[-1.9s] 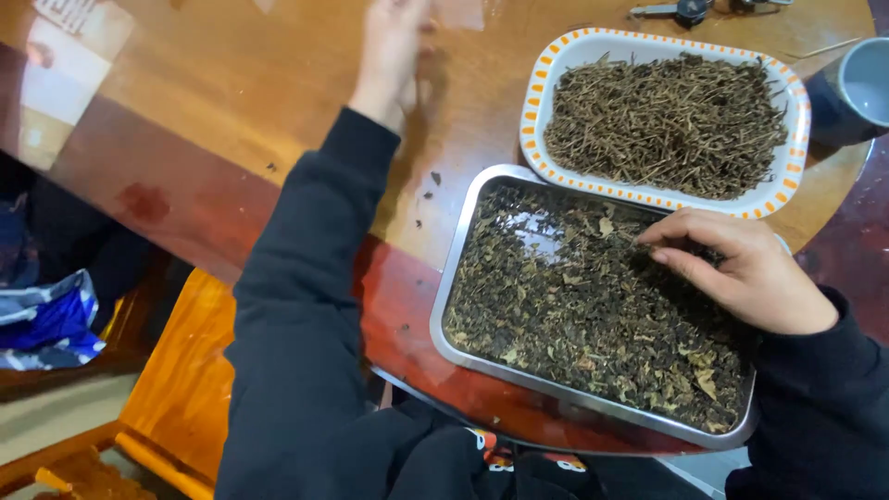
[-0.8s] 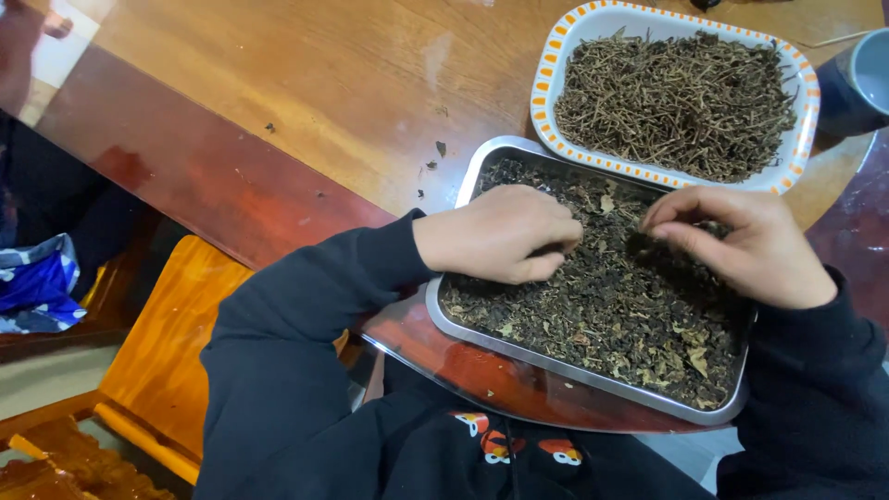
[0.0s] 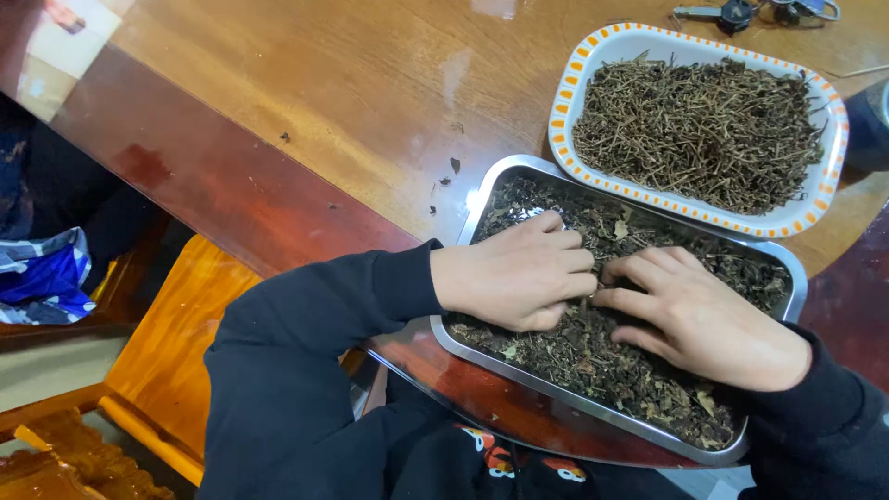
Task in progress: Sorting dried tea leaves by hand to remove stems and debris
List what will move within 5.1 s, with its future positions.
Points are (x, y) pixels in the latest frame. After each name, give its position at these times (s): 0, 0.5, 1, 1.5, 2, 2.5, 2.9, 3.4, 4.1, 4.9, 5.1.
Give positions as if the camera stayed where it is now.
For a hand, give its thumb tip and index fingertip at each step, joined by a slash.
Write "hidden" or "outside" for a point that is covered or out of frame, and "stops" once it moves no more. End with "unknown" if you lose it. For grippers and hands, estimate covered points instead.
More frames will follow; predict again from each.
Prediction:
left hand: (565, 308)/(567, 291) (570, 306)/(561, 296) (570, 258)/(592, 255) (589, 259)/(577, 260) (579, 244)/(583, 245) (584, 261)/(612, 258) (581, 251)/(595, 261) (553, 259)/(571, 269) (577, 269)/(568, 271) (596, 226)/(605, 229) (596, 225)/(608, 223)
right hand: (610, 337)/(591, 303) (641, 300)/(627, 285) (674, 351)/(639, 338) (626, 303)/(633, 286) (632, 303)/(641, 307) (637, 290)/(622, 274) (735, 208)/(739, 167) (612, 330)/(598, 314) (613, 296)/(603, 279) (617, 271)/(597, 260) (616, 270)/(606, 262)

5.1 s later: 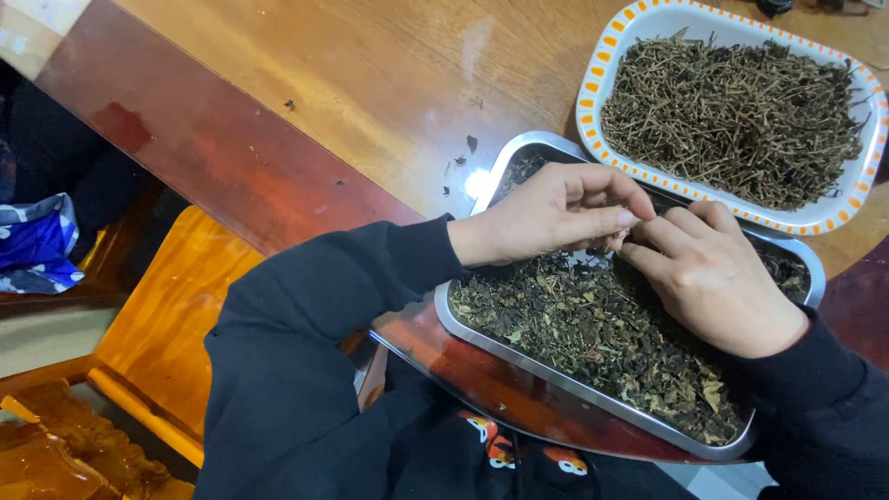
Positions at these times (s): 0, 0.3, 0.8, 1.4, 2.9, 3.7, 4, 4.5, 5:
left hand: (632, 219)/(644, 218) (611, 218)/(629, 226) (594, 208)/(613, 221) (604, 228)/(626, 212) (618, 239)/(629, 239) (567, 263)/(558, 262) (549, 257)/(555, 265) (606, 235)/(608, 234) (590, 190)/(600, 195)
right hand: (639, 265)/(629, 257) (623, 251)/(619, 246) (660, 257)/(660, 247) (719, 203)/(709, 182) (656, 273)/(651, 264) (670, 276)/(666, 264) (678, 278)/(665, 265) (734, 202)/(718, 185) (637, 271)/(625, 259)

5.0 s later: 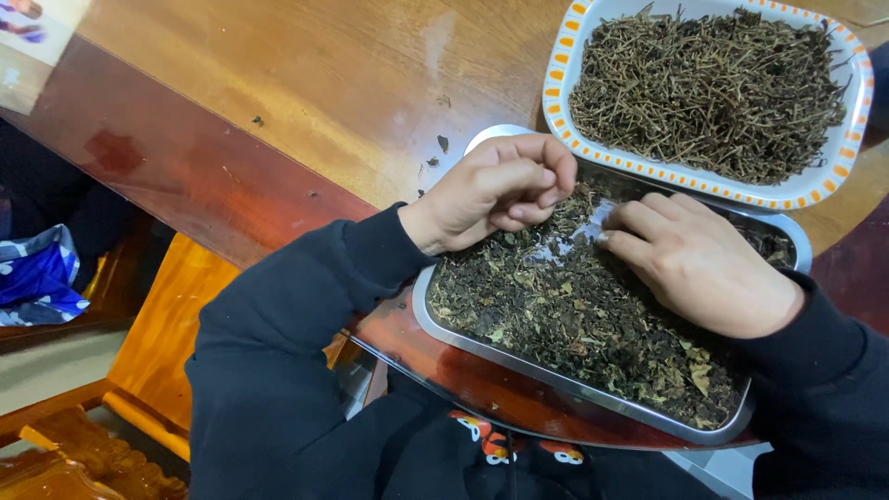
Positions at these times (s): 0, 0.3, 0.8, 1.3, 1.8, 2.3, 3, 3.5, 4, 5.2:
left hand: (555, 182)/(565, 187) (571, 206)/(572, 214) (504, 240)/(509, 250) (529, 242)/(536, 251) (583, 235)/(572, 236) (590, 253)/(554, 250) (589, 254)/(574, 250) (592, 224)/(565, 239) (590, 242)/(576, 236) (587, 230)/(582, 232)
right hand: (620, 258)/(608, 246) (625, 295)/(604, 276) (656, 266)/(632, 244) (670, 258)/(652, 240) (638, 234)/(660, 228) (620, 229)/(614, 204) (634, 223)/(640, 218) (724, 175)/(710, 165) (632, 259)/(645, 262) (670, 251)/(662, 249)

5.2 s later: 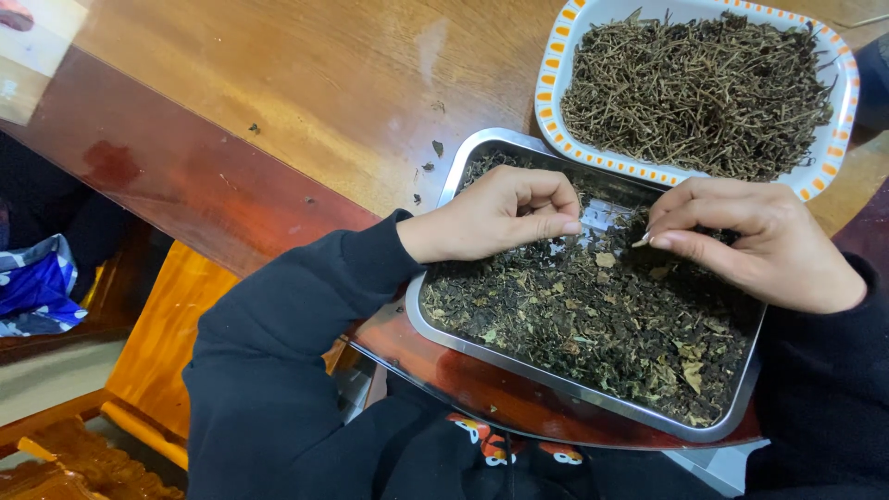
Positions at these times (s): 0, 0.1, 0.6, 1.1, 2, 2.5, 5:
left hand: (577, 228)/(573, 230) (577, 223)/(569, 230) (576, 208)/(542, 227) (579, 223)/(551, 236) (574, 217)/(546, 232) (577, 236)/(560, 237) unknown
right hand: (660, 247)/(652, 246) (664, 238)/(660, 241) (616, 215)/(618, 205) (622, 220)/(631, 225) (667, 280)/(663, 225) (629, 262)/(630, 242) (613, 269)/(598, 263)

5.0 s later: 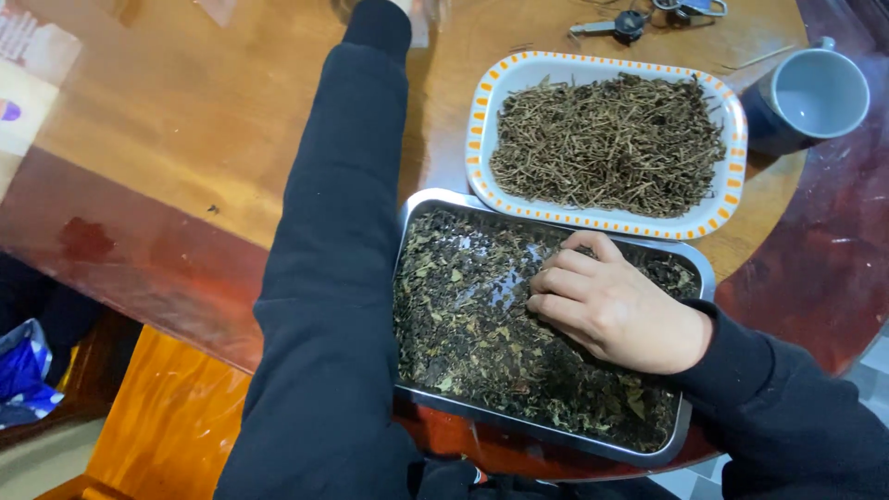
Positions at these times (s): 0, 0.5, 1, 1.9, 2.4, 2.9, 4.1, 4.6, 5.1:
right hand: (541, 313)/(529, 308) (539, 302)/(529, 297) (534, 316)/(518, 298) (554, 304)/(541, 284) (563, 303)/(576, 308) (560, 305)/(544, 297) (554, 268)/(565, 272) (628, 215)/(627, 218) (568, 313)/(564, 296)

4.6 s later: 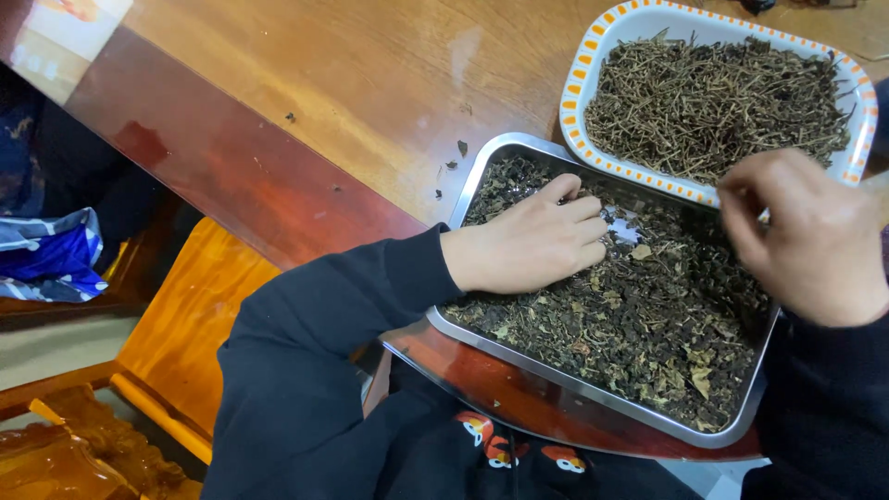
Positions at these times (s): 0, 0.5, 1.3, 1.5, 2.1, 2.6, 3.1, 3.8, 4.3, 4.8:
left hand: (588, 236)/(570, 254) (591, 227)/(593, 229) (581, 222)/(585, 227) (571, 223)/(581, 226) (583, 212)/(590, 219) (580, 210)/(600, 207) (580, 215)/(607, 215) (580, 267)/(585, 244) (552, 222)/(569, 233) (604, 255)/(582, 260)
right hand: (731, 181)/(730, 184) (643, 272)/(642, 255) (652, 322)/(650, 312) (642, 330)/(662, 313) (645, 313)/(657, 309) (652, 281)/(650, 270) (737, 192)/(732, 172) (624, 281)/(637, 289) (656, 300)/(633, 286) (638, 320)/(633, 315)

